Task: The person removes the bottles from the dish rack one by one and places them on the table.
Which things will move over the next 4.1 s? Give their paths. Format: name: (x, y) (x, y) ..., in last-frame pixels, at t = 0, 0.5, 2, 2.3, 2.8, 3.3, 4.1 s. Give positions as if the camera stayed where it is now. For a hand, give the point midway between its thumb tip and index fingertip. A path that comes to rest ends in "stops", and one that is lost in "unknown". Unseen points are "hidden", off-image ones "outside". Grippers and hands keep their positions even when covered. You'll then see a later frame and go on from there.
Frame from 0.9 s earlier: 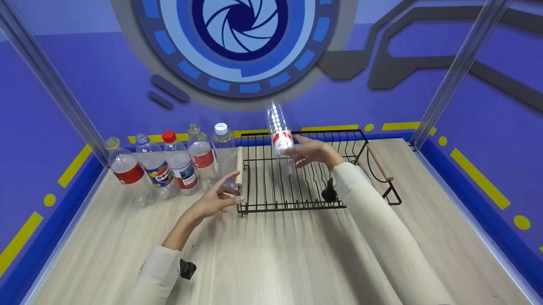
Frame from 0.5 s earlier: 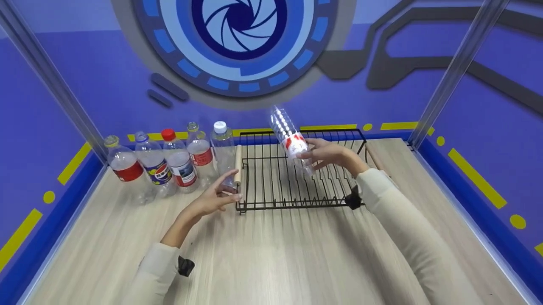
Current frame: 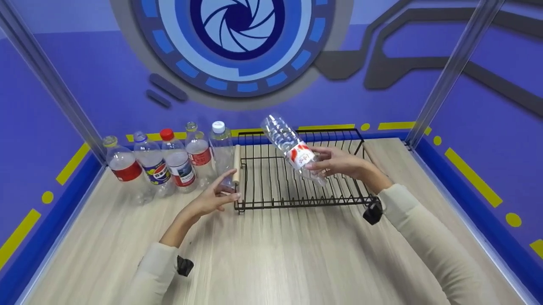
clear plastic bottle with red and white label: (294, 149) (294, 164) (280, 196) (279, 202) (279, 206) (275, 204) (208, 158)
left hand: (241, 186) (240, 186) (250, 176) (264, 196) (266, 210) (255, 210) (201, 183)
right hand: (310, 161) (312, 174) (302, 201) (302, 205) (304, 204) (337, 168) (375, 159)

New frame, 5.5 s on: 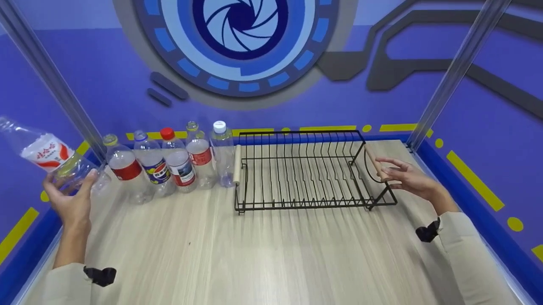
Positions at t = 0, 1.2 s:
clear plastic bottle with red and white label: (56, 158) (101, 182)
left hand: (78, 173) (109, 192)

